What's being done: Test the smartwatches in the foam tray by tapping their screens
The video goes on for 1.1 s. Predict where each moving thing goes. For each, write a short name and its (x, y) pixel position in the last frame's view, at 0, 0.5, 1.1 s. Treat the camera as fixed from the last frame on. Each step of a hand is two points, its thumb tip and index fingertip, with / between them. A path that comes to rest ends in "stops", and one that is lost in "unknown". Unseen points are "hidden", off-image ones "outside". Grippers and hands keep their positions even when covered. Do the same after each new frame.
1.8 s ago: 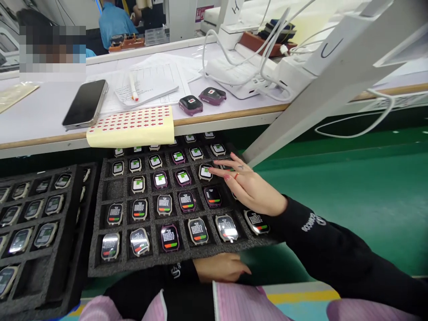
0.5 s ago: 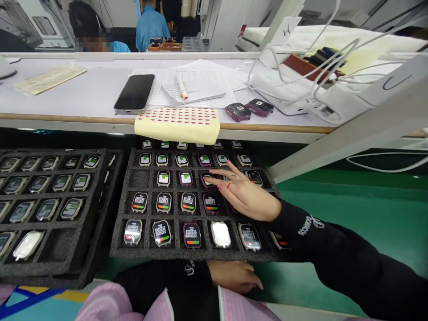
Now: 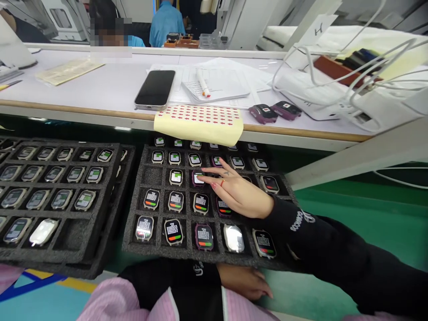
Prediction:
right hand: (211, 185)/(195, 181) (197, 181)/(182, 177) (192, 178)/(178, 175)

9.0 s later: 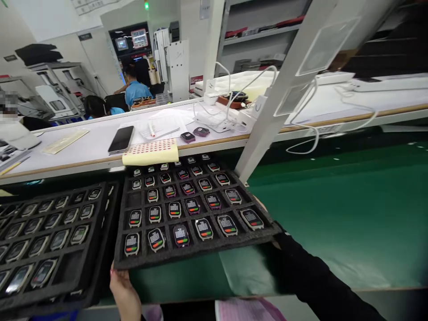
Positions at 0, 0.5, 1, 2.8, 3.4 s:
black foam tray of smartwatches: (179, 192) (183, 201) hidden (182, 206) (183, 206)
left hand: (111, 268)/(121, 254) (105, 288)/(119, 274) unknown

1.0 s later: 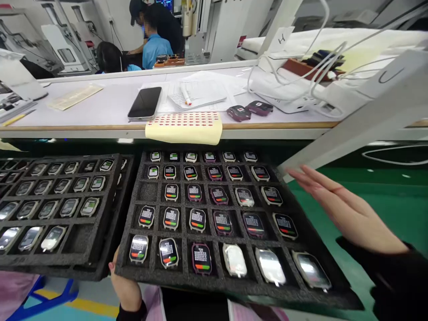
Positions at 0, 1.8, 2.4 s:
right hand: (303, 186)/(293, 166) (162, 171)/(145, 160) (158, 168)/(148, 151)

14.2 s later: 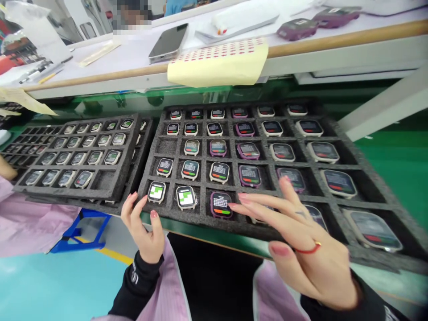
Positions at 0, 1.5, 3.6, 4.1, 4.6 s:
black foam tray of smartwatches: (232, 152) (259, 139) (276, 134) (277, 130) (279, 128)
left hand: (152, 212)/(147, 199) (213, 222)/(223, 232) (256, 230)/(263, 229) (257, 230)/(263, 232) (258, 227)/(263, 232)
right hand: (263, 237)/(243, 199) (417, 259)/(360, 230) unknown

